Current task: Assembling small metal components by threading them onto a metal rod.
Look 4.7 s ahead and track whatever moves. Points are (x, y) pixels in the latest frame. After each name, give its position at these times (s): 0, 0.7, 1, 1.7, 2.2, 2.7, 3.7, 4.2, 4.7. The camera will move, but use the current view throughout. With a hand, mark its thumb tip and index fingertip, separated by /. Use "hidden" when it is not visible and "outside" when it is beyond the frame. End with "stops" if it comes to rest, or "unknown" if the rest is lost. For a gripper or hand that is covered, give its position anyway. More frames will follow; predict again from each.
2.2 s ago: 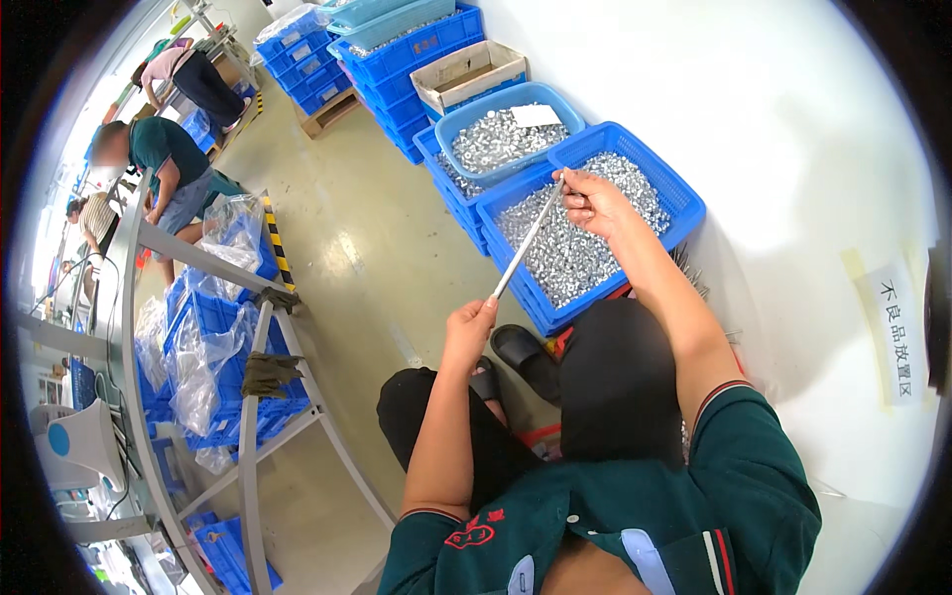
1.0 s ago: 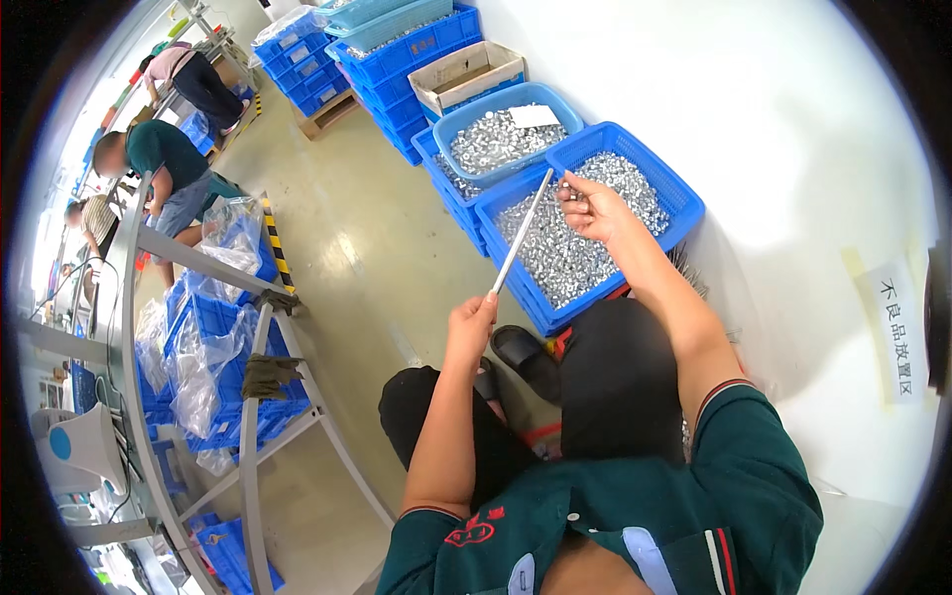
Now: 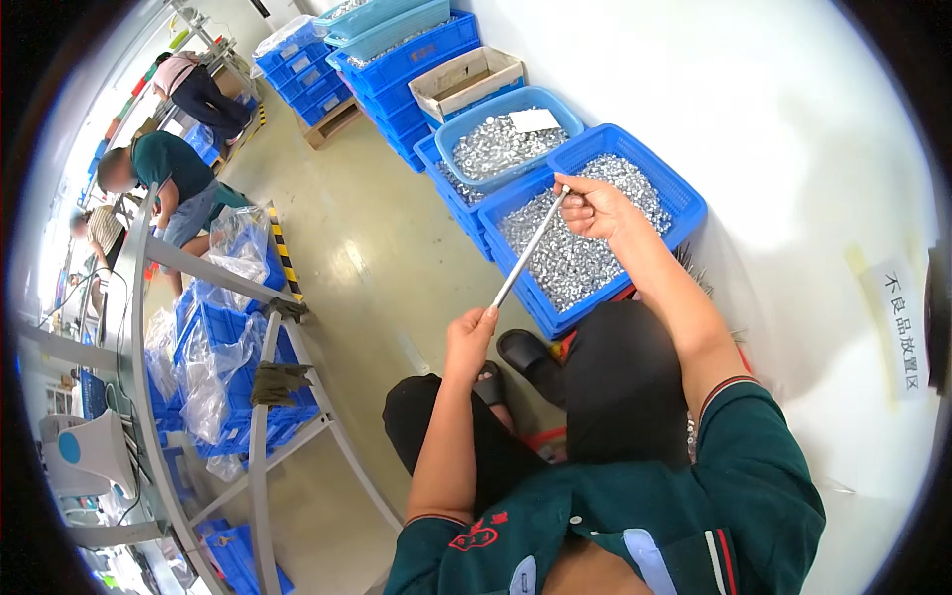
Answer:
thin metal rod: (531, 247) (517, 239) (518, 239) (530, 251) (498, 233) (509, 234) (526, 250) (526, 249) (525, 239)
handful of small metal rings: (577, 202) (565, 211) (570, 200) (571, 201) (565, 219) (563, 217) (571, 202) (569, 200) (558, 215)
right hand: (562, 171)/(557, 191) (558, 195)/(550, 204) (566, 180)/(563, 189) (555, 205)/(558, 203) (561, 201)/(558, 209) (560, 209)/(553, 208) (567, 181)/(561, 183) (561, 183)/(553, 184) (544, 194)/(544, 206)

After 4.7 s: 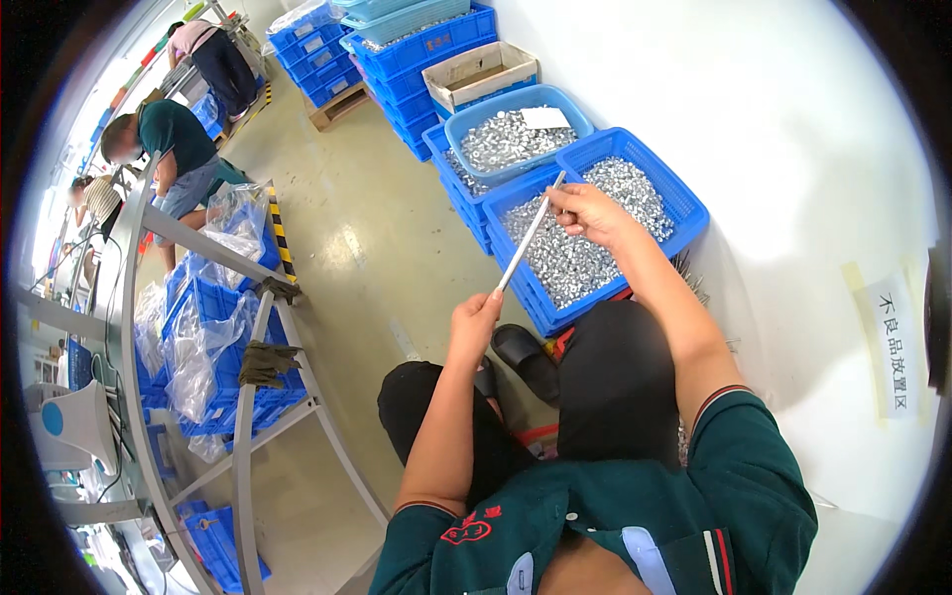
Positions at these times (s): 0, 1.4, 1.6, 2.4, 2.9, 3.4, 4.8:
handful of small metal rings: (565, 211) (586, 198) (580, 196) (582, 198) (583, 196) (576, 207) (581, 194)
right hand: (554, 189)/(553, 201) (574, 179)/(575, 187) (572, 185)/(567, 190) (580, 176)/(570, 180) (569, 179)/(569, 193) (571, 195)/(564, 193) (576, 174)/(568, 183)

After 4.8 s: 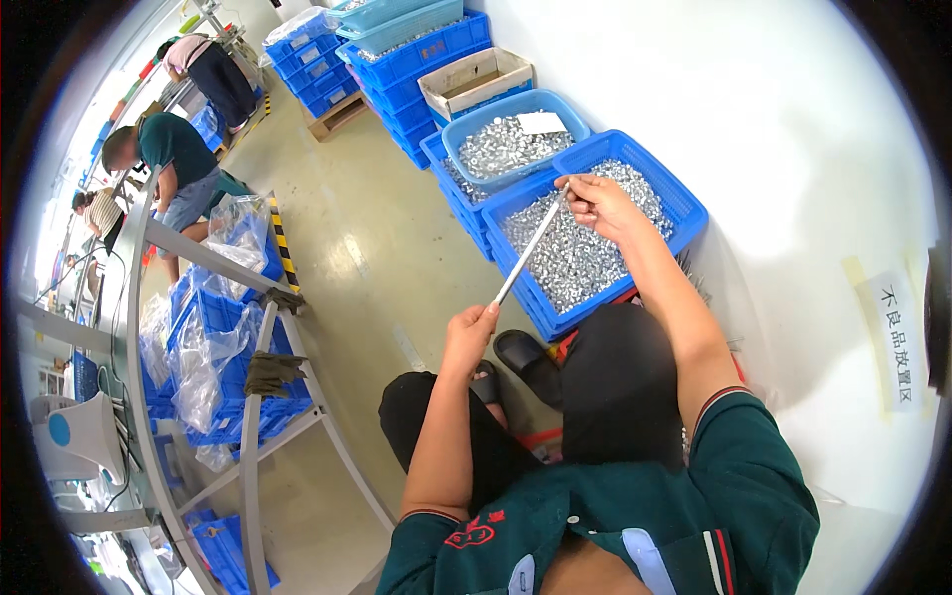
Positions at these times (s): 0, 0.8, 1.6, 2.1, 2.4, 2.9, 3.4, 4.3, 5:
thin metal rod: (531, 245) (524, 240) (524, 244) (532, 245) (531, 247) (542, 243) (542, 248) (541, 249) (508, 236)
left hand: (495, 303)/(492, 329) (491, 299)/(490, 324) (491, 300)/(488, 326) (494, 304)/(490, 328) (494, 302)/(492, 326) (507, 298)/(506, 313) (507, 299)/(503, 315) stops
right hand: (572, 179)/(565, 187) (571, 194)/(565, 193) (576, 181)/(572, 195) (574, 184)/(566, 188) (562, 191)/(563, 198) (594, 170)/(589, 186) (581, 176)/(579, 187) (582, 181)/(579, 188) (563, 222)/(549, 210)

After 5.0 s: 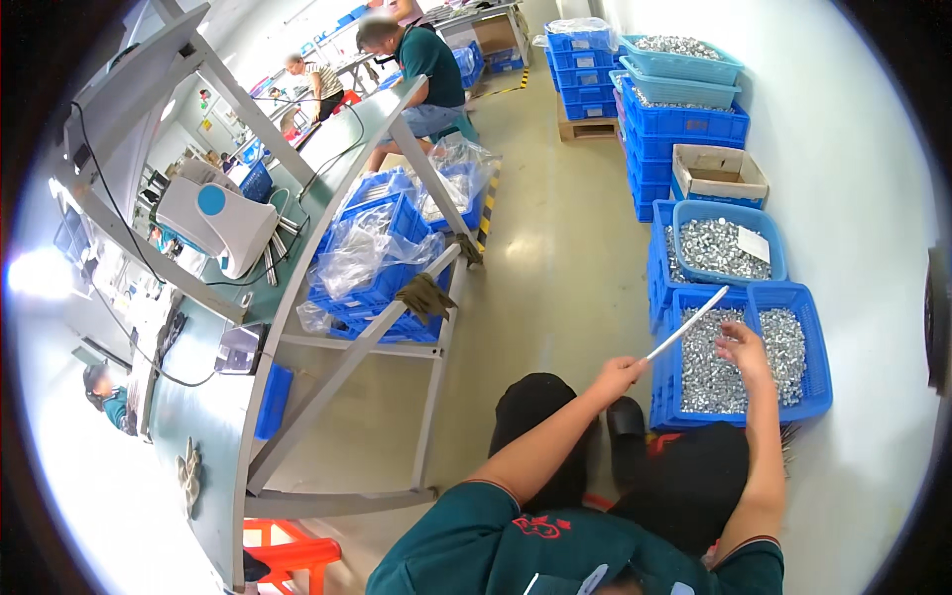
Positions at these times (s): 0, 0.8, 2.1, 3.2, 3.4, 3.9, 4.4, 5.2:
thin metal rod: (686, 326) (734, 321) (701, 330) (695, 319) (698, 320) (706, 316) (704, 333) (700, 306)
handful of small metal rings: hidden hidden (733, 369) (719, 352) (729, 344) (757, 316) (758, 325) (753, 325)
left hand: (647, 361)/(638, 380) (697, 326)/(685, 361) (662, 357)/(653, 376) (655, 352)/(648, 372) (656, 352)/(648, 371) (658, 348)/(647, 366) (650, 355)/(637, 372) (645, 344)/(635, 361)
right hand: (728, 341)/(724, 324) (715, 362)/(713, 349) (721, 375)/(726, 366) (728, 336)/(718, 339) (733, 328)/(723, 330) (757, 292)/(749, 295) (762, 295)/(752, 302) (751, 300)/(740, 305)

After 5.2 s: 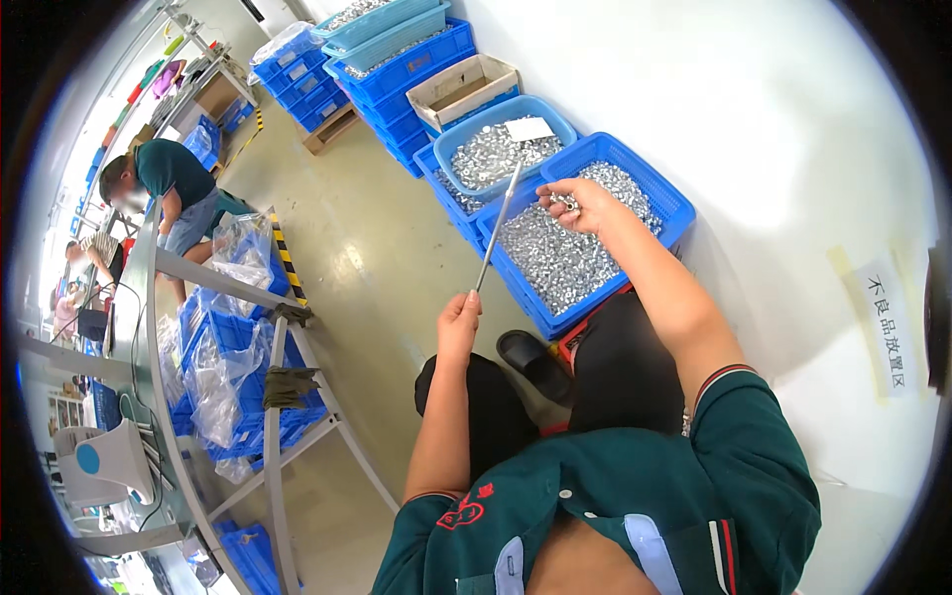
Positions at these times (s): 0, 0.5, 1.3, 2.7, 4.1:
thin metal rod: (500, 223) (504, 234) (512, 239) (512, 236) (503, 232)

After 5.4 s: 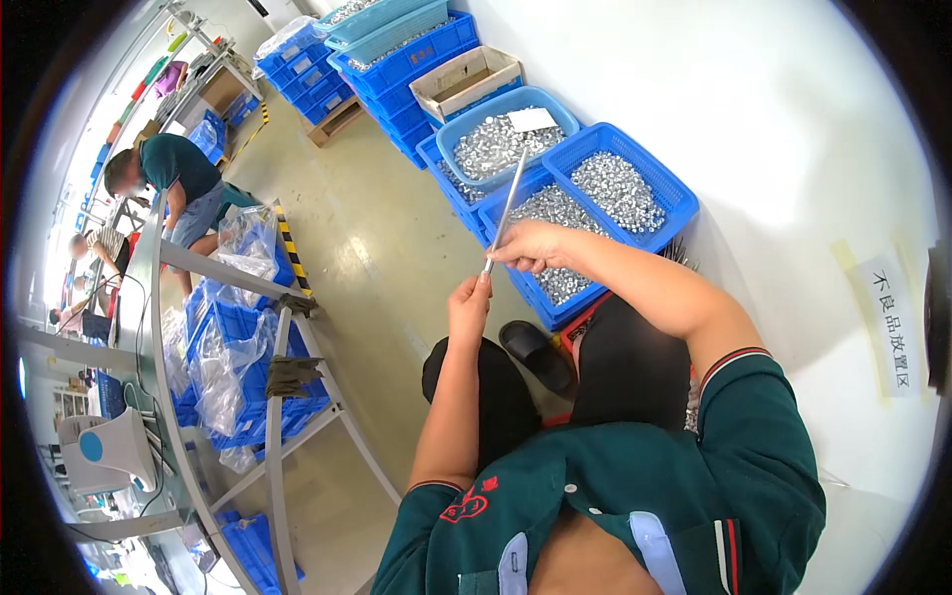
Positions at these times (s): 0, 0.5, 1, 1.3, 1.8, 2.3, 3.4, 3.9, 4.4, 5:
thin metal rod: (506, 213) (501, 215) (503, 221) (506, 222) (507, 225) (513, 228) (489, 240) (489, 237) (490, 231) (509, 239)
handful of small metal rings: (519, 259) (557, 207) (565, 201) (566, 199) (566, 195) (569, 190) (538, 191) (522, 199) (548, 207) (553, 191)
left hand: (484, 274)/(488, 294) (477, 277)/(480, 299) (476, 284)/(479, 304) (476, 283)/(479, 304) (478, 286)/(479, 306) (479, 287)/(478, 309) (460, 299)/(460, 322) (468, 299)/(472, 320) (471, 295)/(474, 316) (478, 301)/(479, 322)
right hand: (493, 248)/(500, 255) (537, 189)/(534, 196) (545, 180)/(539, 188) (552, 178)/(543, 188) (550, 170)/(541, 177) (554, 162)/(551, 173) (515, 174)/(522, 181) (500, 185)/(512, 191) (532, 193)/(523, 200) (537, 162)/(533, 174)

